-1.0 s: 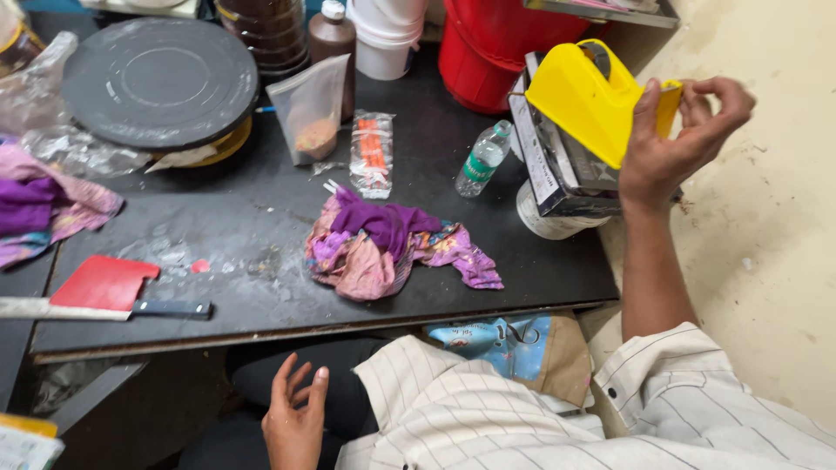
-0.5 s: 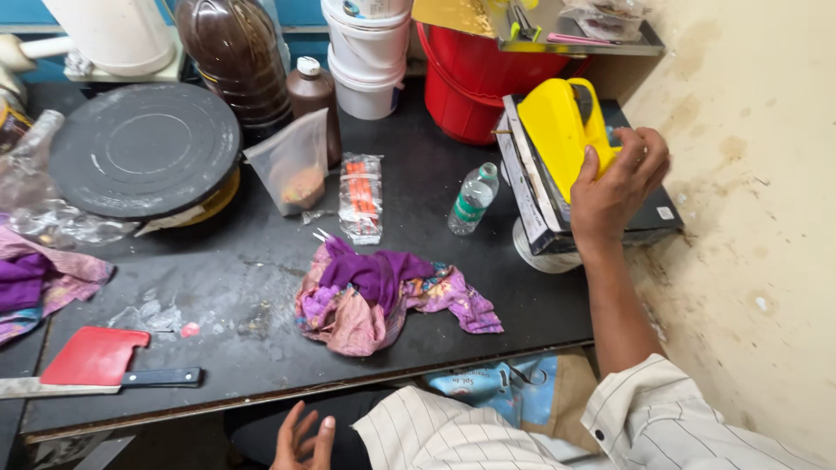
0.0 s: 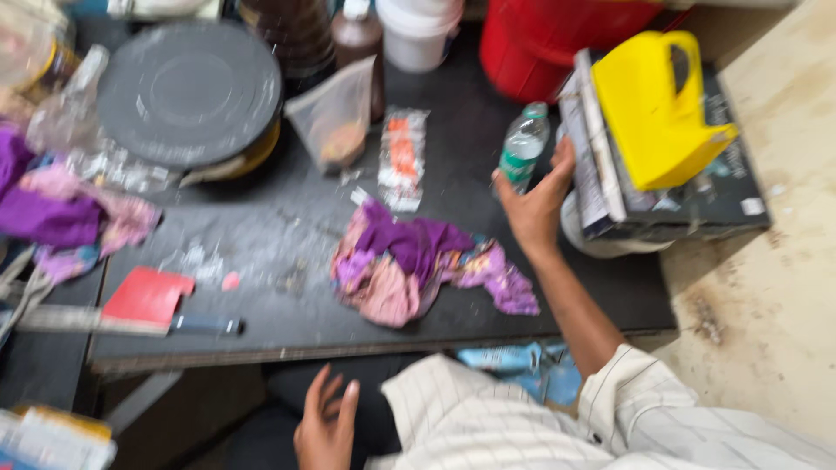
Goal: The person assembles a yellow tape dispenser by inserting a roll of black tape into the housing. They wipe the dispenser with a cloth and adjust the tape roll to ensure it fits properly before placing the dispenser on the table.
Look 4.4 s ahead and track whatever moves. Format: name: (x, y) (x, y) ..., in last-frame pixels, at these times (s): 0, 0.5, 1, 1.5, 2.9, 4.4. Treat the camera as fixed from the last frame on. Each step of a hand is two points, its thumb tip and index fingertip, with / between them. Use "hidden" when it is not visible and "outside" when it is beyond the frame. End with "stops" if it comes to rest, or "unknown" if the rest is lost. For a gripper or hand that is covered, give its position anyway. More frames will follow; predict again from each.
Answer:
yellow tape dispenser: (656, 111) (656, 111) (656, 111) (650, 79) (663, 137) (663, 137)
small clear water bottle with green label: (522, 149) (473, 104) (479, 107) (479, 107) (480, 117) outside
left hand: (355, 391)/(326, 370) (357, 370)/(326, 354) (362, 367)/(328, 354) (376, 363)/(347, 348) (373, 380)/(347, 365) outside
right hand: (498, 172)/(563, 137) (456, 131)/(499, 91) (540, 102)/(562, 76) (643, 66)/(685, 38) (464, 137)/(495, 109) outside

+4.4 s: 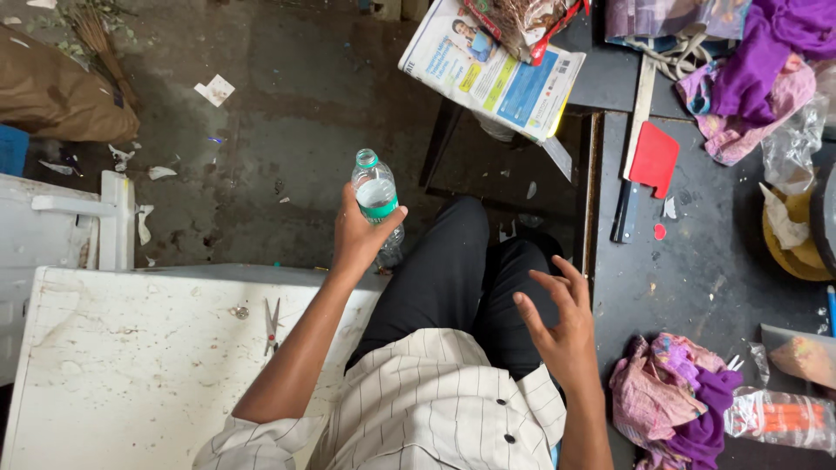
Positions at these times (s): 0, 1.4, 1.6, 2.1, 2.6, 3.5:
clear zip bag of sprinkles: (801, 358) (801, 358) (801, 358) (801, 358) outside (680, 347)
left hand: (403, 209)/(367, 185) (636, 237)/(670, 266) (687, 254)/(726, 285) (697, 272)/(699, 263) (672, 341)/(683, 335) (723, 382)/(722, 359)
right hand: (517, 297)/(533, 277) (498, 283)/(540, 218) (528, 289)/(582, 227) outside outside (800, 441)/(805, 422)

